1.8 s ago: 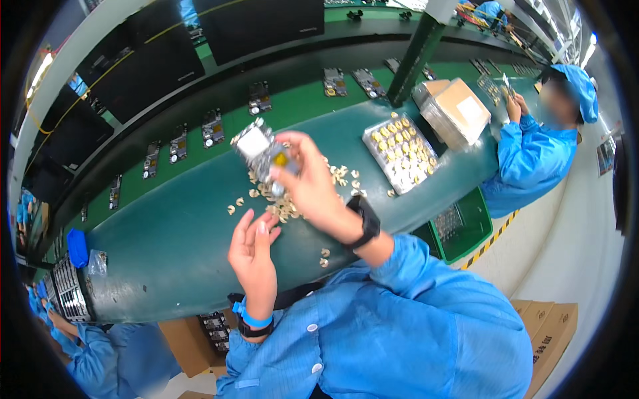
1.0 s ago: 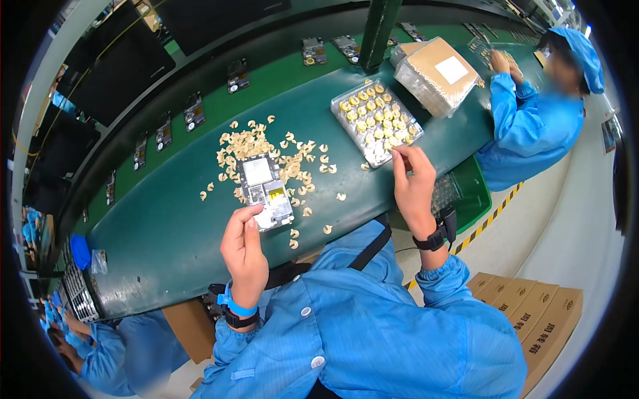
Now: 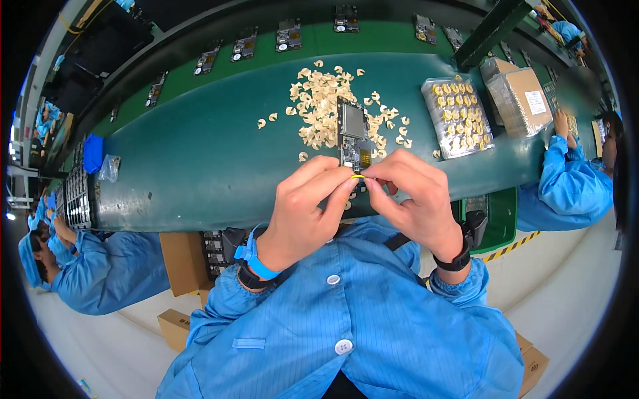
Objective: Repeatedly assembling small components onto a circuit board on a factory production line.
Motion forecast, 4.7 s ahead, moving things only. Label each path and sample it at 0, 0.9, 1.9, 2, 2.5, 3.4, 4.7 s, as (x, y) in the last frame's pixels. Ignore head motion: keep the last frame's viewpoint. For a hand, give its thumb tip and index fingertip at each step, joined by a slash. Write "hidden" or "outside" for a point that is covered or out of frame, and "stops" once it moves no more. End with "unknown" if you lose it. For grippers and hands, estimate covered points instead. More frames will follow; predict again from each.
black circuit board: (354, 140) (359, 143) (352, 136) (355, 138) (357, 135) (365, 130) (371, 128)
yellow-rimmed coin battery: (357, 178) (353, 171) (353, 176) (350, 165) (340, 176) stops
left hand: (350, 181)/(350, 173) (344, 179)/(345, 172) (322, 166)/(326, 147) (317, 166)/(325, 151) (327, 182)/(334, 176) (314, 174)/(316, 147) (323, 179)/(323, 149)
right hand: (371, 184)/(370, 175) (365, 185)/(367, 178) (360, 175)/(360, 171) (356, 173)/(356, 164) (356, 187)/(348, 175) (343, 180)/(347, 178) (343, 182)/(347, 183)

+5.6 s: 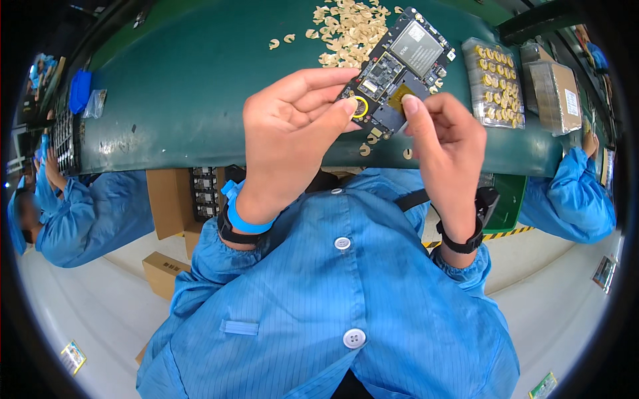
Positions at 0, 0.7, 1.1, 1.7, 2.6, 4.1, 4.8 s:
black circuit board: (397, 73) (392, 65) (396, 67) (354, 31) outside stops
black circuit board: outside outside outside outside outside (393, 62) (434, 75)
yellow-rimmed coin battery: (357, 107) (352, 101) (359, 103) (328, 74) outside stops
left hand: (349, 103)/(352, 70) (355, 106)/(347, 68) (355, 107)/(349, 66) (332, 87)/(333, 57) (287, 93)/(296, 81) (344, 99)/(350, 94) (375, 109)/(374, 108)
right hand: (406, 102)/(414, 122) (397, 103)/(404, 126) (402, 105)/(406, 127) (380, 76)/(388, 96) outside (492, 86)/(494, 85) (401, 122)/(402, 112)

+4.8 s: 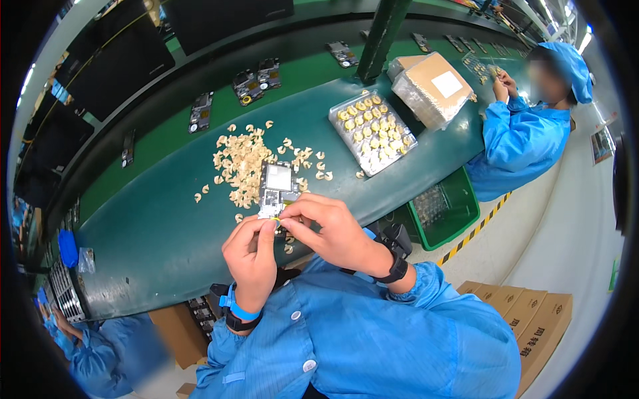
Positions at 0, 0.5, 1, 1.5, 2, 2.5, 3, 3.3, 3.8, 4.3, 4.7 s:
black circuit board: (279, 193) (272, 202) (273, 203) (274, 207) (275, 204) (265, 199) (278, 195) (277, 197) (276, 197) (278, 196) (274, 193)
yellow-rimmed coin battery: (276, 219) (291, 218) (277, 218) (288, 207) (287, 215) (285, 212) (279, 226) (279, 226) (278, 226) (279, 226) (272, 222)
left hand: (272, 222)/(273, 221) (275, 218)/(277, 215) (263, 224)/(269, 222) (269, 220)/(276, 218) (271, 222)/(276, 221) (265, 225)/(271, 219) (253, 228)/(257, 204) (254, 229)/(257, 206) (254, 231)/(256, 208) (256, 234)/(256, 211) (255, 232)/(250, 208)
right hand: (289, 224)/(289, 216) (295, 226)/(295, 220) (300, 214)/(300, 212) (291, 215)/(288, 207) (300, 225)/(283, 215) (282, 217)/(284, 212) (276, 227)/(281, 223) (275, 227)/(280, 224) (273, 228)/(279, 225) (273, 226)/(279, 223) (268, 228)/(273, 225)

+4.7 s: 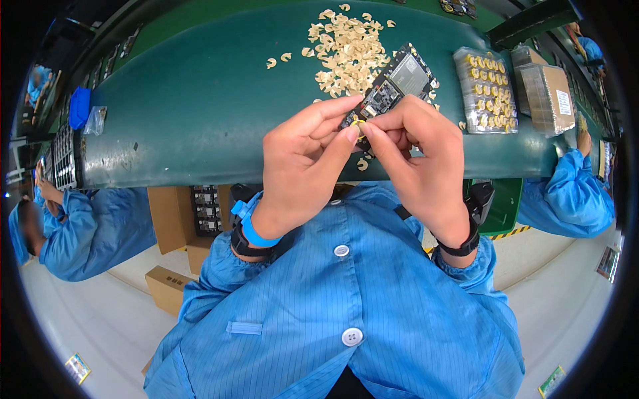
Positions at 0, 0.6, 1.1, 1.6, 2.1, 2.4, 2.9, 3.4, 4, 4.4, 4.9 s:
black circuit board: (393, 94) (389, 87) (386, 81) (369, 78) (360, 63) (356, 62) (373, 4) outside stops
black circuit board: outside outside outside outside outside outside outside outside (455, 69) (405, 71) (482, 95)
yellow-rimmed coin battery: (358, 128) (347, 128) (345, 126) (336, 116) (326, 105) (326, 107) (353, 27) outside stops
left hand: (353, 129)/(355, 97) (340, 127)/(344, 91) (336, 124)/(341, 88) (329, 119)/(330, 83) (321, 109)/(317, 72) (321, 109)/(318, 75) (308, 96)/(298, 60) (285, 117)/(290, 95) (376, 111)/(379, 97) (335, 108)/(338, 86) (389, 131)/(390, 124)
right hand: (371, 131)/(380, 131) (366, 140)/(363, 128) (366, 144)/(363, 124) (369, 136)/(348, 111) (362, 125)/(342, 99) (359, 127)/(344, 103) (377, 23)/(378, 26) (436, 0)/outside (401, 97)/(414, 68) (484, 108)/(490, 105) (439, 110)/(427, 114)

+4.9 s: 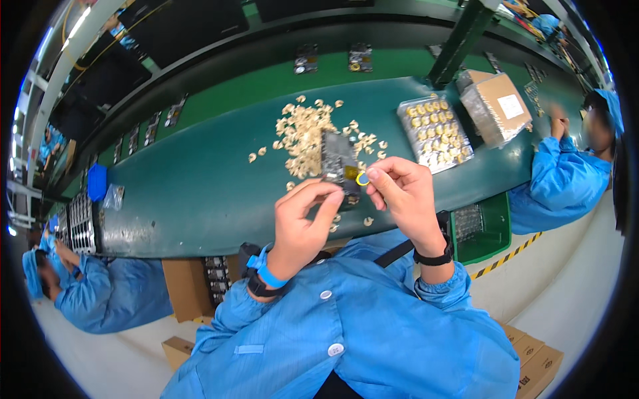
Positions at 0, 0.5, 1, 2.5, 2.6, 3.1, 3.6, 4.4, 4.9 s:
black circuit board: (339, 165) (315, 166) (313, 164) (313, 175) (310, 179) (310, 177) (321, 169) (315, 172) (314, 171)
yellow-rimmed coin battery: (362, 179) (328, 195) (326, 196) (324, 195) (327, 196) (322, 200) (315, 203) (311, 203) (308, 202)
left hand: (337, 196)/(337, 191) (319, 196)/(322, 191) (321, 201)/(319, 193) (315, 201)/(319, 194) (314, 201)/(319, 196) (313, 202)/(318, 198) (300, 198)/(303, 175) (303, 202)/(307, 181) (302, 203)/(305, 180)
right hand: (372, 169)/(365, 175) (337, 200)/(336, 195) (337, 202)/(335, 189) (334, 198)/(333, 189) (336, 198)/(333, 189) (331, 206)/(333, 194) (324, 203)/(328, 201) (319, 202)/(326, 204) (316, 203)/(323, 205)

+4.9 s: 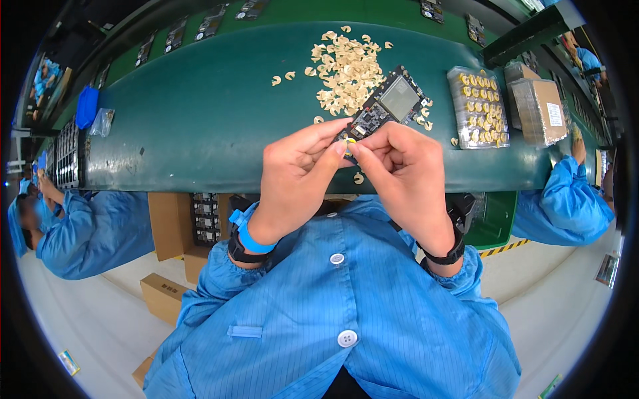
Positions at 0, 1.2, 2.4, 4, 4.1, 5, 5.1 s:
black circuit board: (385, 110) (372, 112) (370, 193) outside stops
black circuit board: (431, 9) (431, 9) (431, 9) (392, 9) (378, 26) stops
yellow-rimmed coin battery: (348, 146) (343, 143) (335, 217) hidden (440, 1) stops
left hand: (343, 146)/(350, 119) (336, 142)/(343, 117) (327, 196)/(325, 169) (350, 54)/(357, 48) (354, 59)/(358, 54) (343, 54)/(351, 50) (346, 55)/(355, 53)
right hand: (358, 149)/(366, 154) (365, 160)/(355, 143) (363, 192)/(372, 185) (392, 25)/(397, 20) (371, 41)/(376, 36) (485, 135)/(488, 129) (490, 129)/(491, 123)

